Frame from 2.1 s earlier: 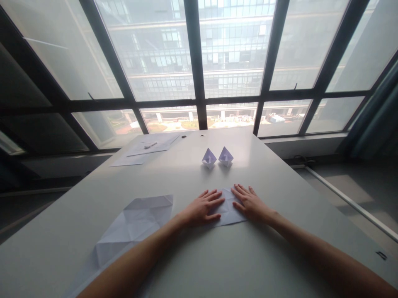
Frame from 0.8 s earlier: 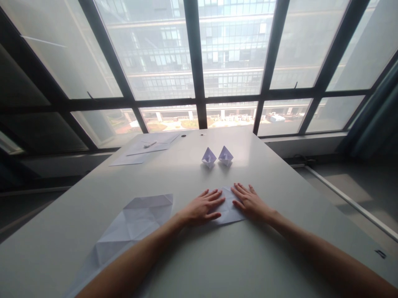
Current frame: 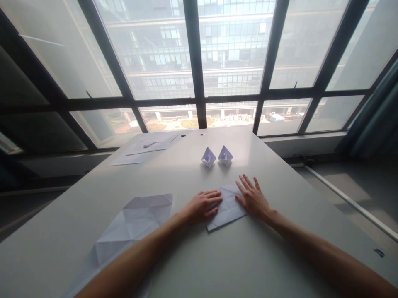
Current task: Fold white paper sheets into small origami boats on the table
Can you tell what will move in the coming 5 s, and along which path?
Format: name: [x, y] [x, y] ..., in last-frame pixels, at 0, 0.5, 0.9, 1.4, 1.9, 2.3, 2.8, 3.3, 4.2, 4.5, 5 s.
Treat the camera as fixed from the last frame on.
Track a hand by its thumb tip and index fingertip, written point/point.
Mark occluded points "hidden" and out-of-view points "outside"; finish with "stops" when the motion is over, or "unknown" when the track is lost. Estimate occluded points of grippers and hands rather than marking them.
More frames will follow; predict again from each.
white paper sheet folded into a rectangle: [226, 206] [225, 208] [225, 209] [227, 211] [227, 211] [224, 204] [218, 200] [222, 203] stops
left hand: [218, 210]/[225, 200] [217, 208]/[225, 201] [217, 206]/[225, 200] [219, 212]/[226, 200] [220, 214]/[226, 200] [216, 204]/[220, 193] [214, 201]/[214, 187] [218, 207]/[219, 190] [217, 208]/[222, 193] unknown
right hand: [237, 194]/[235, 181] [239, 194]/[238, 198] [235, 201]/[229, 193] [233, 203]/[225, 193] [232, 201]/[230, 187] [231, 211]/[225, 194] [232, 217]/[224, 196] [231, 211]/[224, 194] stops

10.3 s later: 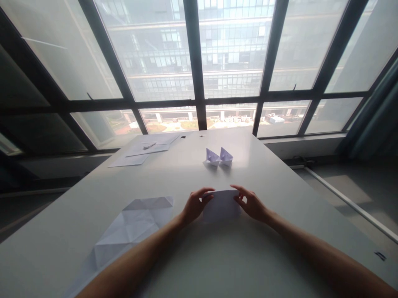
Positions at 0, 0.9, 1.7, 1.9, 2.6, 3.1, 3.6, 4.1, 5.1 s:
left hand: [213, 195]/[214, 191] [220, 211]/[225, 196] [221, 217]/[227, 198] [221, 217]/[227, 198] [221, 215]/[220, 193] [222, 215]/[221, 192] [222, 215]/[222, 192] stops
right hand: [236, 197]/[230, 186] [239, 197]/[234, 184] [237, 217]/[226, 196] [238, 218]/[227, 197] [233, 207]/[229, 190] unknown

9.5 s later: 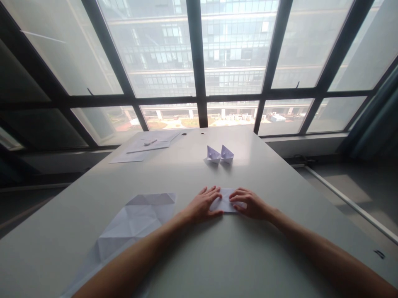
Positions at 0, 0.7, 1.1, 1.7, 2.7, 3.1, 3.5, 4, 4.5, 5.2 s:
left hand: [223, 214]/[223, 199] [222, 206]/[222, 189] [213, 191]/[213, 179] [220, 203]/[224, 201] [219, 205]/[220, 204] [219, 208]/[227, 199] [219, 208]/[226, 199] [219, 208]/[226, 199] [220, 204]/[224, 191] [220, 205]/[224, 195]
right hand: [234, 207]/[229, 205] [234, 205]/[227, 204] [235, 195]/[234, 201] [246, 188]/[239, 184] [234, 212]/[226, 211] [232, 208]/[226, 206] [239, 195]/[233, 191] [241, 191]/[236, 181] [234, 201]/[227, 200] [233, 202]/[229, 203]

